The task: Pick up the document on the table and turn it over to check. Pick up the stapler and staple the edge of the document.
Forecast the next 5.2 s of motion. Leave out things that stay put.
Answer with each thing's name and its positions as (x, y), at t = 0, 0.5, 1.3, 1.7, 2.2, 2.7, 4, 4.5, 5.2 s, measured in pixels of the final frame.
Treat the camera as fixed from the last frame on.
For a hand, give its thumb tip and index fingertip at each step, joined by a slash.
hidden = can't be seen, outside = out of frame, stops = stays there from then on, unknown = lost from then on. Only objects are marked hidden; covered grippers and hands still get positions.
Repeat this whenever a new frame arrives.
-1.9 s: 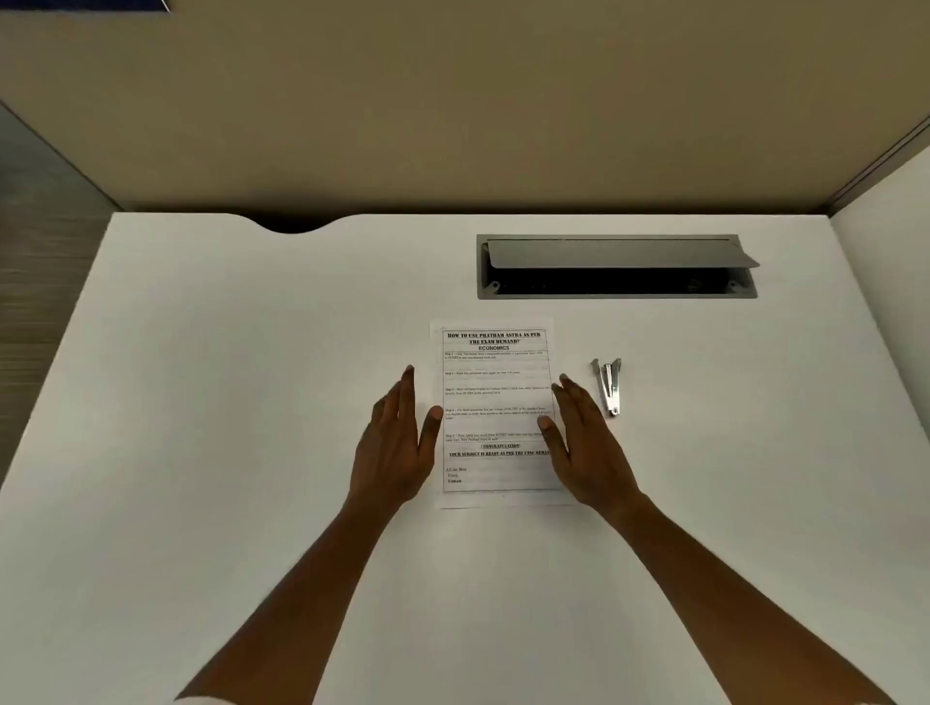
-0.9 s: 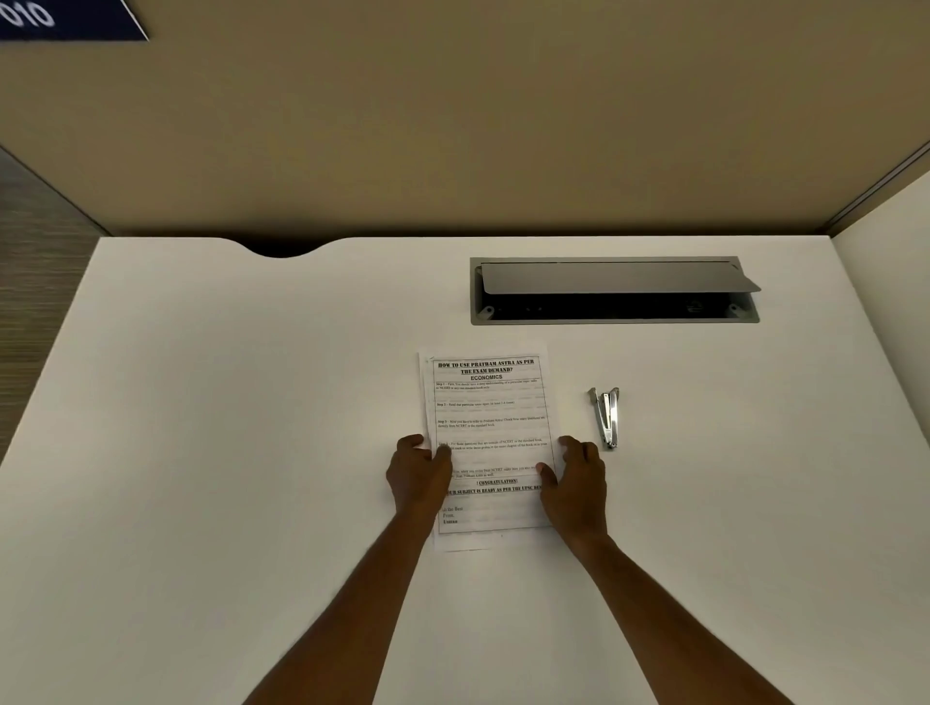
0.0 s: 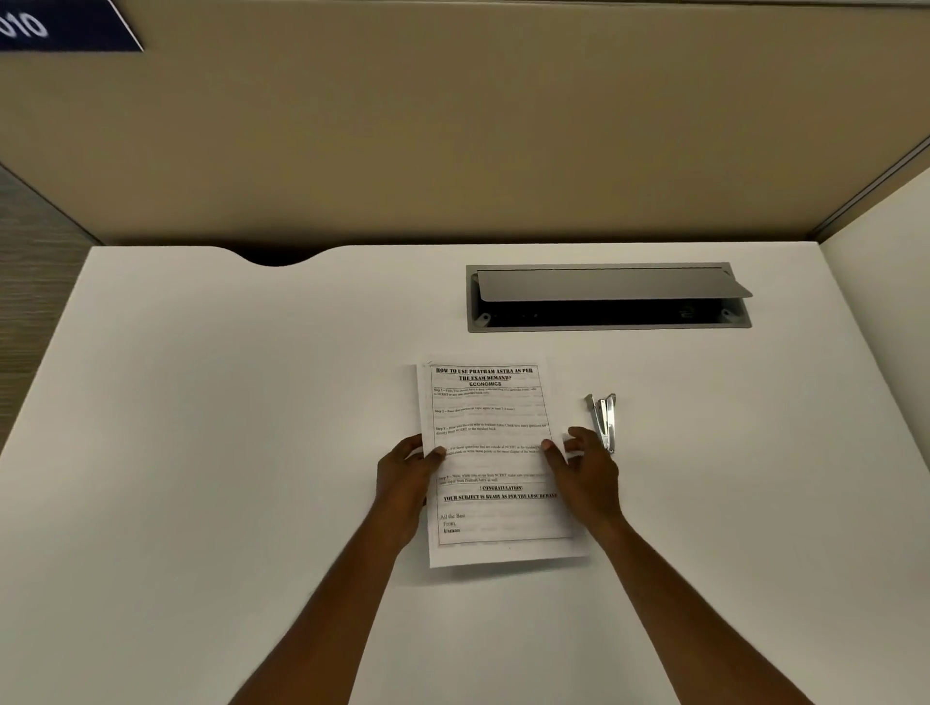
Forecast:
printed paper document: (493, 458) (489, 466) (477, 500) (464, 504) (446, 439) (446, 518) (447, 501) (439, 514) (427, 505)
left hand: (444, 453)/(439, 439) (423, 466)/(419, 448) (355, 391)/(364, 388) (370, 432)/(372, 416) (476, 499)/(455, 450) (391, 464)/(321, 392) (397, 480)/(389, 454) (397, 492)/(380, 458) (471, 514)/(420, 444)
right hand: (545, 443)/(566, 430) (540, 449)/(537, 430) (545, 493)/(541, 464) (536, 496)/(557, 448) (407, 516)/(448, 407) (531, 484)/(484, 443) (515, 474)/(512, 466) (514, 505)/(516, 506) (563, 454)/(568, 442)

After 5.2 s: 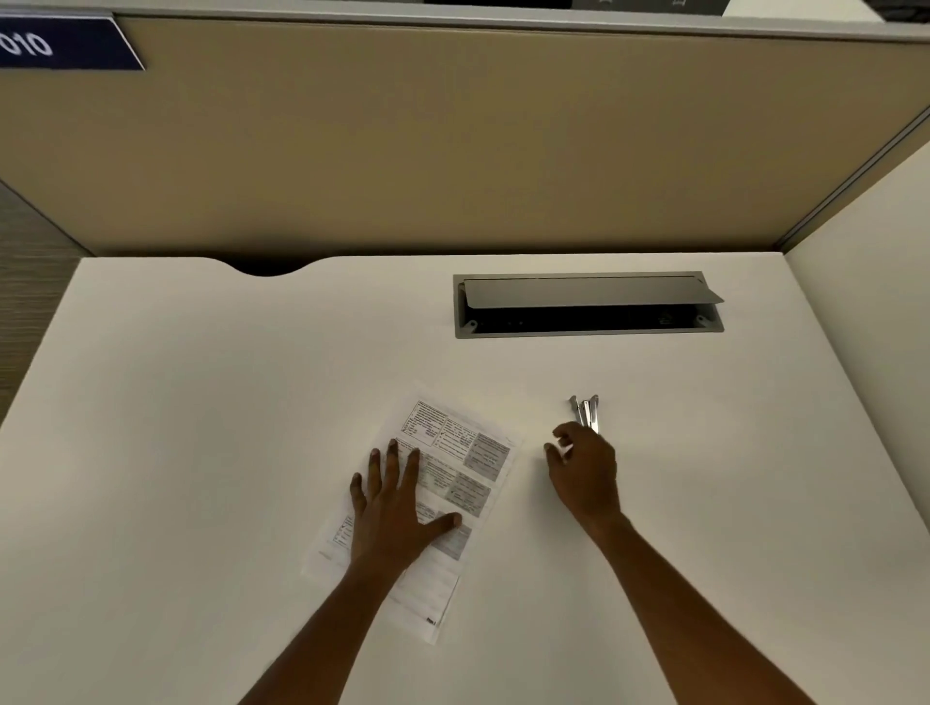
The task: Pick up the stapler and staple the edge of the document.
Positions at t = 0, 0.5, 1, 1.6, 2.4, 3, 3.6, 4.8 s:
printed paper document: (417, 504) (417, 503) (395, 497) (386, 497) (366, 509) (358, 516) stops
small metal stapler: (586, 419) (586, 415) (561, 446) (545, 458) (517, 465) (495, 481) (504, 487) (484, 503)
left hand: (461, 511)/(410, 445) (492, 491)/(459, 435) (467, 512)/(447, 442) (490, 483)/(482, 446) (476, 499)/(467, 454) (468, 501)/(453, 459) (464, 501)/(450, 456) (467, 505)/(464, 466)
right hand: (549, 452)/(554, 440) (577, 425)/(592, 421) (547, 448)/(571, 454) (564, 474)/(541, 460) (521, 477)/(508, 462) (506, 463)/(494, 450) (508, 464)/(498, 458) (493, 500)/(487, 486)

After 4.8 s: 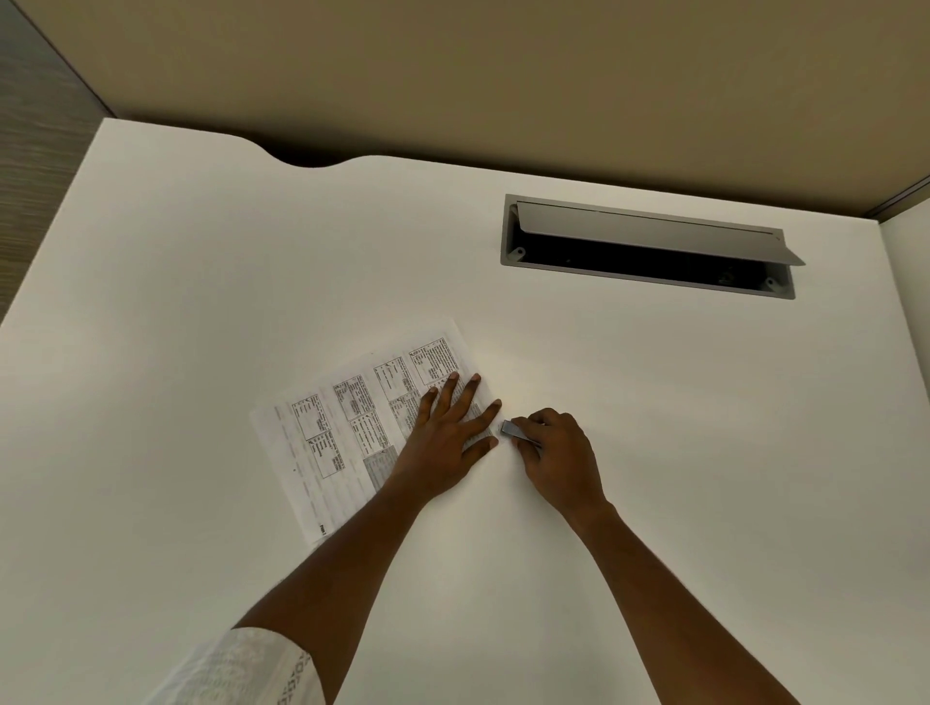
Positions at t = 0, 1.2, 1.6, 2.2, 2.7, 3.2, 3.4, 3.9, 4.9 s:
left hand: (492, 437)/(493, 399) (494, 437)/(496, 401) (492, 436)/(495, 410) (493, 435)/(498, 416) (494, 435)/(497, 415) (495, 434)/(499, 417) (495, 435)/(499, 417) (495, 436)/(489, 400) (497, 436)/(490, 408)

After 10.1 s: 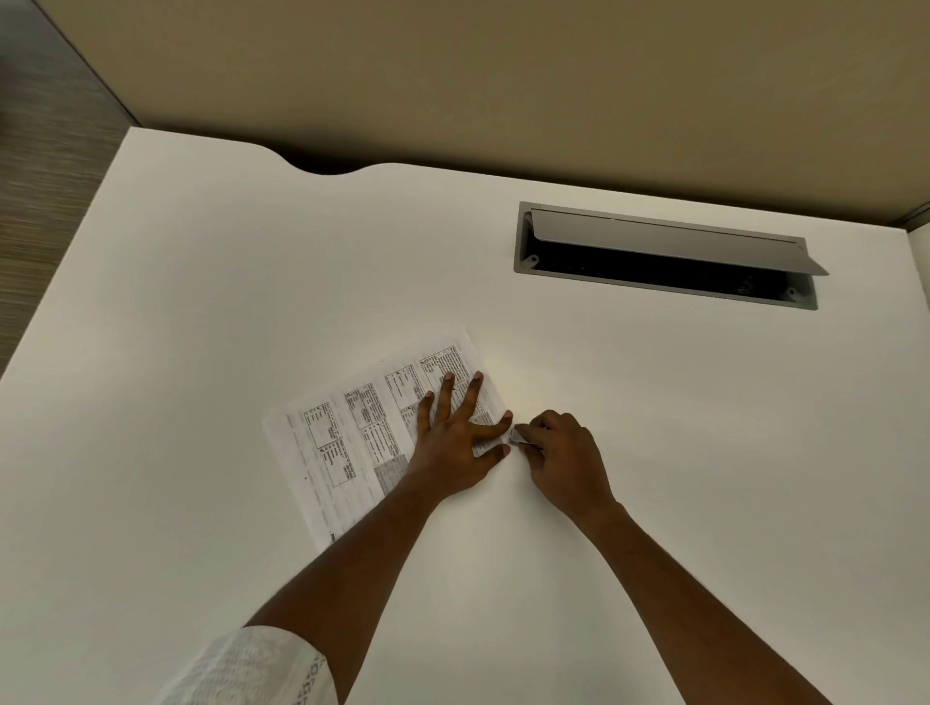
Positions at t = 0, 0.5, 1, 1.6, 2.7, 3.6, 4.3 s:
left hand: (505, 445)/(507, 416) (505, 446)/(507, 416) (506, 446)/(507, 415) (508, 446)/(508, 414) (512, 436)/(495, 433) (510, 448)/(509, 422) (506, 450)/(507, 418)

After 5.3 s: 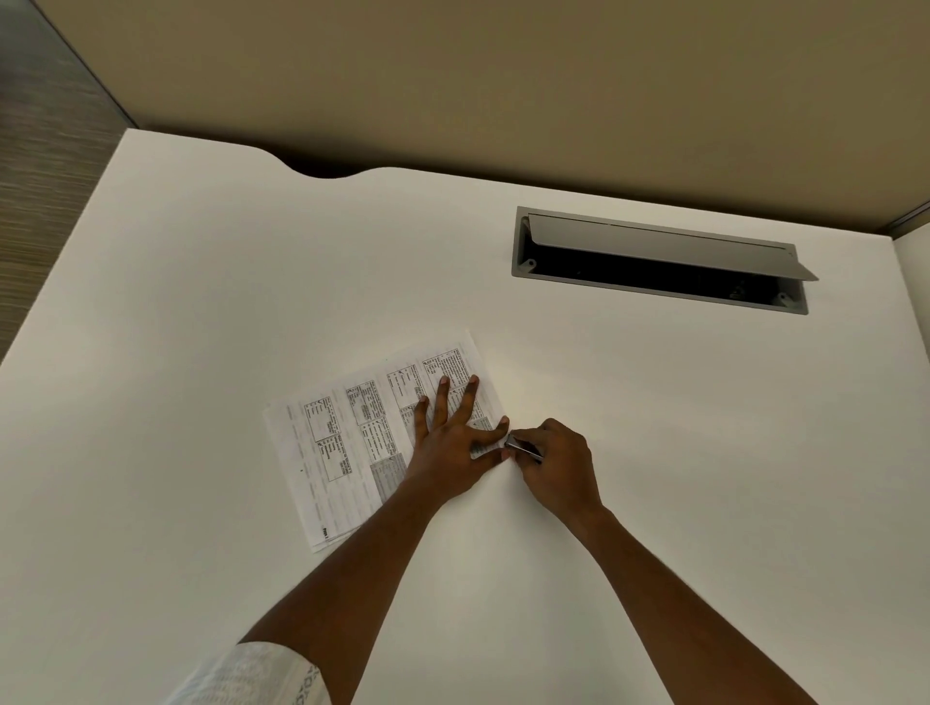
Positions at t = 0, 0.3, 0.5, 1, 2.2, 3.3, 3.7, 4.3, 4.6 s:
right hand: (512, 449)/(511, 436) (515, 450)/(513, 433) (512, 448)/(512, 437) (521, 448)/(515, 438) (516, 444)/(514, 436) (520, 447)/(513, 436) (513, 442)/(515, 432) (515, 438)/(517, 430) (522, 429)/(523, 421)

